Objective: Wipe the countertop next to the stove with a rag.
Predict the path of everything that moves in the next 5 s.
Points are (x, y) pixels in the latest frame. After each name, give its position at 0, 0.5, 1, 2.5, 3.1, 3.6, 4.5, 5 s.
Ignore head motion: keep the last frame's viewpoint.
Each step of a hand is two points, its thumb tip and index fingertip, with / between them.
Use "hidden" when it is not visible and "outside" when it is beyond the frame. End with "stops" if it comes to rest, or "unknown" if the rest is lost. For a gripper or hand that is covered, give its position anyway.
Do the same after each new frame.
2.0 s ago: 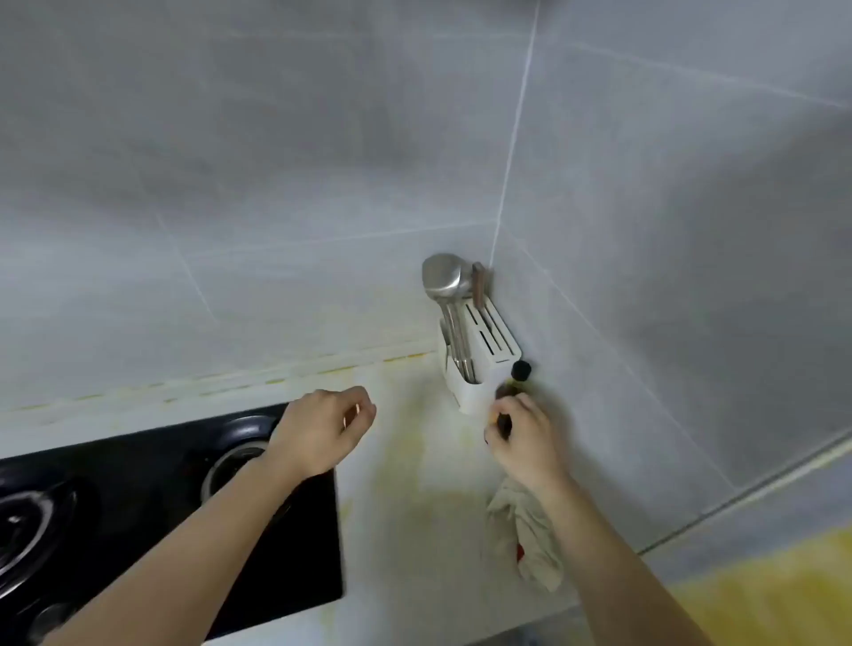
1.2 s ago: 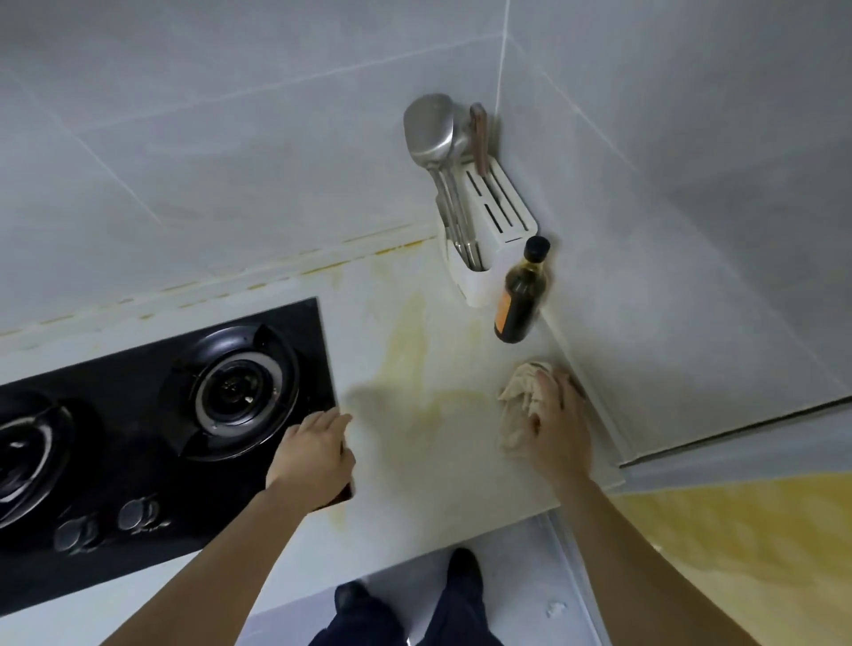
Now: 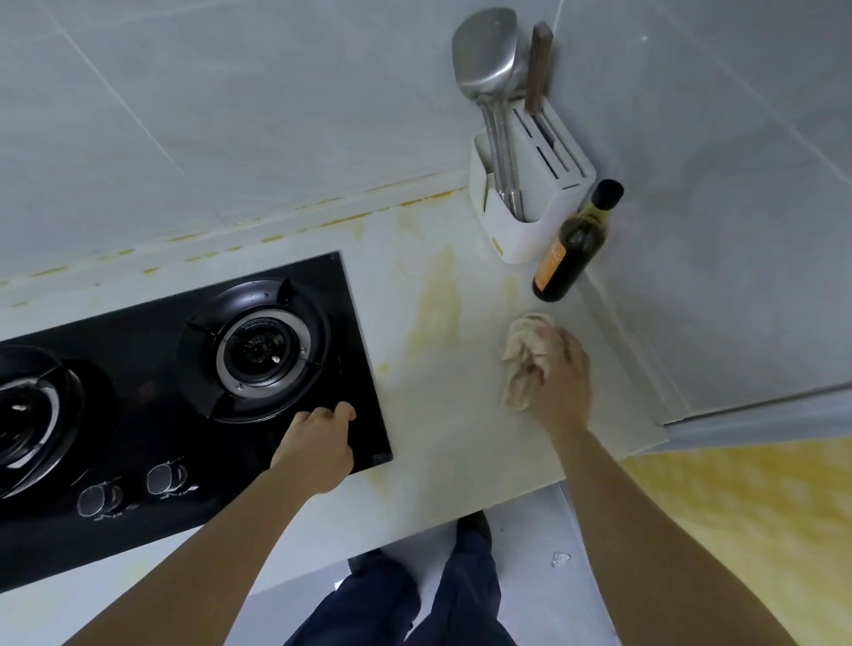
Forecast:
cream rag with red patch: (526, 360) (373, 358) (411, 368) (489, 404) (562, 336) (480, 289) (524, 310) (554, 343)
left hand: (340, 440)/(350, 410) (348, 435)/(346, 386) (428, 390)/(401, 349) (480, 428)/(489, 410) (575, 359)/(584, 343) (489, 303)/(484, 292) (526, 333)/(527, 316) (560, 373)/(577, 358)
right hand: (538, 373)/(539, 334) (383, 369)/(372, 349) (580, 392)/(603, 432) (567, 400)/(581, 436) (561, 402)/(578, 430) (539, 377)/(563, 406) (542, 377)/(562, 400) (594, 242)/(640, 211)

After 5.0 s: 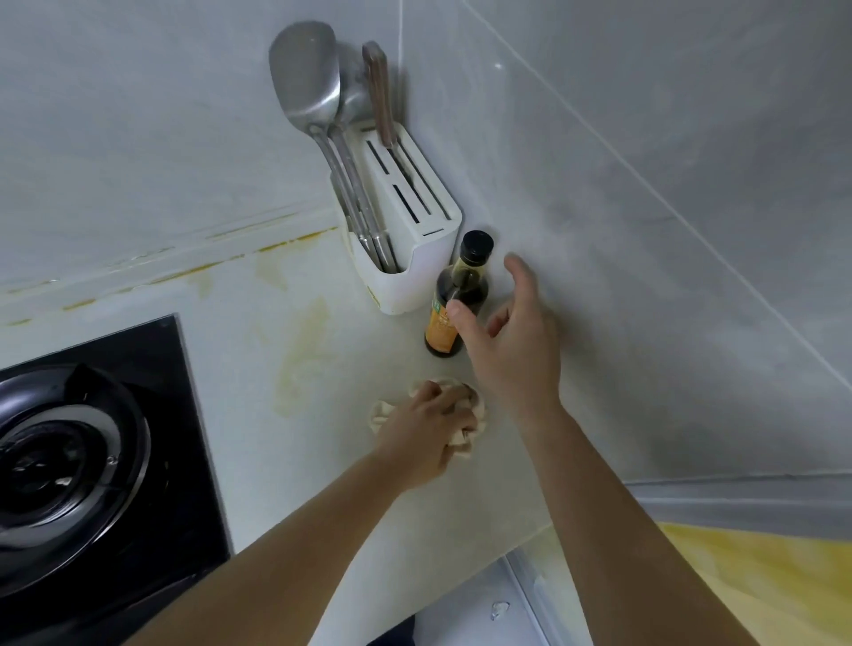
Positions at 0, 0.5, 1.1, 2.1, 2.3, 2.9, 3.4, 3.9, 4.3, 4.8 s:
cream rag with red patch: (437, 416) (391, 410) (281, 400) (279, 399) (277, 399) (279, 419) (337, 366) (370, 337) (386, 410) (375, 371)
dark sauce bottle with orange label: (458, 296) (465, 307) (539, 430) (511, 434) stops
white utensil holder with utensils: (398, 220) (398, 220) (398, 220) (405, 236) (422, 280) (419, 316) (431, 317) (439, 317) stops
left hand: (452, 445)/(469, 425) (405, 422)/(407, 402) (284, 415)/(289, 394) (293, 419)/(285, 372) (294, 418)/(284, 370) (294, 423)/(290, 383) (322, 336)/(300, 310) (363, 307)/(358, 288) (379, 383)/(369, 361) (378, 364)/(364, 335)
right hand: (458, 302)/(508, 260) (470, 284)/(495, 292) (561, 414)/(578, 432) (395, 291)/(413, 291) (400, 342)/(417, 349) (376, 380)/(387, 355) (434, 282)/(460, 256) (439, 279)/(475, 278) (441, 267)/(469, 289) (445, 268)/(474, 289)

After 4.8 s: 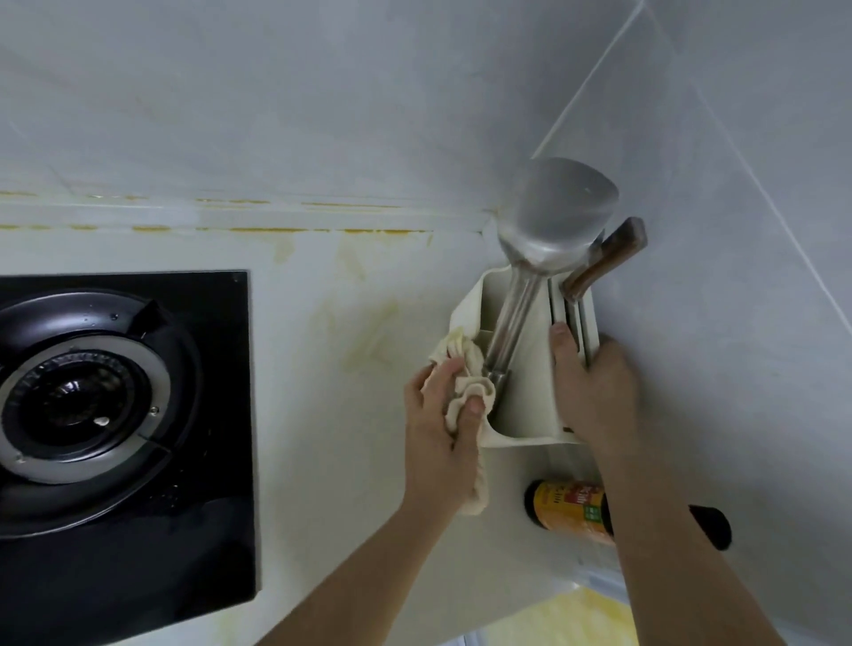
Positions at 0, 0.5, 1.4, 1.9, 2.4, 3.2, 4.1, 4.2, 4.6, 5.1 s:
cream rag with red patch: (465, 406) (479, 477) (377, 446) (325, 430) (319, 427) (339, 378) (374, 338) (362, 275) (380, 282) (405, 283)
white utensil holder with utensils: (523, 360) (522, 354) (521, 356) (528, 386) (535, 413) (560, 427) stops
left hand: (470, 401)/(460, 365) (477, 456)/(467, 428) unknown
right hand: (562, 326)/(572, 350) (561, 321)/(565, 363) (561, 322)/(576, 338) (552, 376)/(604, 329) (569, 416)/(622, 362) (423, 412)/(403, 441) (409, 415)/(406, 416) (400, 407)/(400, 387) (401, 385)/(425, 352) (413, 367)/(430, 334)

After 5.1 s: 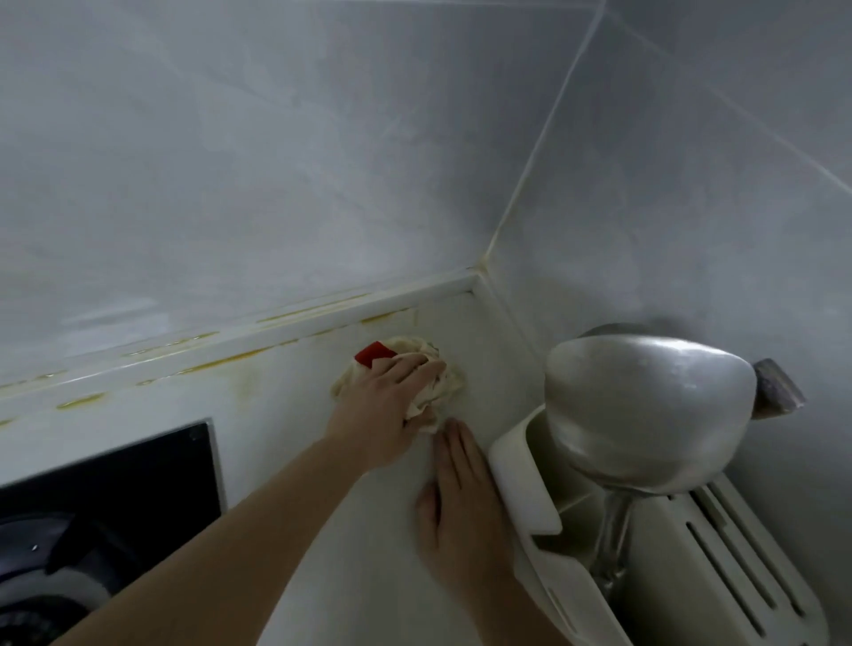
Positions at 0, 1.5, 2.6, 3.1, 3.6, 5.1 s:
cream rag with red patch: (399, 380) (252, 455) (453, 297) (450, 304) (257, 353) (337, 434)
left hand: (430, 410)/(437, 363) (292, 466)/(253, 435) (461, 319)/(475, 282) (456, 311)/(474, 272) (221, 406)/(254, 347) (348, 466)/(354, 429)
right hand: (433, 483)/(443, 433) (435, 492)/(442, 435) (427, 502)/(437, 441) (426, 504)/(434, 438) (431, 494)/(440, 435) outside

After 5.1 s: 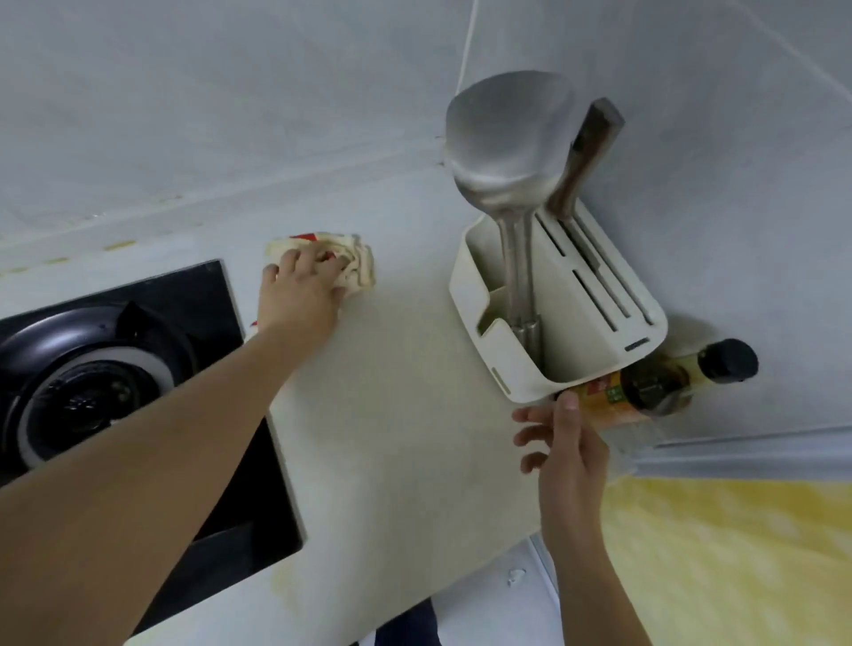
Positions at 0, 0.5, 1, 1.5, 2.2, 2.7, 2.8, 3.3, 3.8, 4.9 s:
cream rag with red patch: (324, 266) (378, 382) (340, 328) (344, 324) (345, 323) (342, 322) (341, 322) (344, 320) (140, 244) (180, 247)
dark sauce bottle with orange label: (650, 386) (650, 386) (650, 386) (650, 386) (619, 348) (539, 235) (529, 224) (525, 231) stops
white utensil holder with utensils: (554, 301) (538, 275) (475, 176) (463, 163) stops
left hand: (334, 291)/(338, 265) (393, 423)/(414, 404) (352, 350)/(359, 338) (354, 350)/(358, 337) (353, 352)/(361, 336) (352, 355)/(361, 337) (354, 354)/(361, 336) (357, 358)/(363, 329) (114, 195)/(93, 189) (163, 255)/(174, 223)
right hand: (571, 397)/(528, 424) (537, 348)/(524, 369) (474, 233)/(449, 248) (497, 280)/(468, 300) (551, 364)/(567, 413) (491, 265)/(520, 298) (484, 257)/(514, 289) (416, 301)/(418, 292) (349, 295)/(367, 262) (353, 296)/(366, 264)

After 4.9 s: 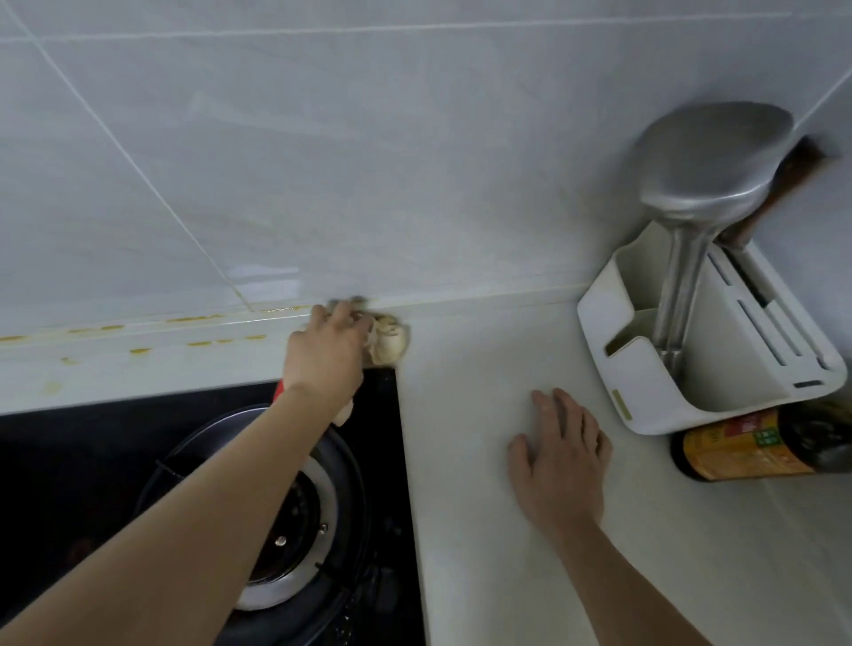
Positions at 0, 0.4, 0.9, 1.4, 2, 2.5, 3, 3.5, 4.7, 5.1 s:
cream rag with red patch: (362, 346) (409, 351) (398, 347) (422, 345) (408, 321) (322, 337) (355, 332) (396, 383) outside outside
left hand: (347, 354)/(362, 322) (424, 345)/(432, 326) (399, 348)/(403, 332) (422, 360)/(424, 346) (406, 321)/(414, 293) (308, 332)/(319, 306) (374, 335)/(381, 313) (471, 405)/(467, 378) outside outside
right hand: (524, 440)/(541, 401) (522, 436)/(541, 389) (524, 433)/(541, 383) (522, 434)/(541, 386) (522, 435)/(539, 386) (522, 434)/(540, 386) (523, 435)/(541, 387) (535, 425)/(542, 388) outside outside

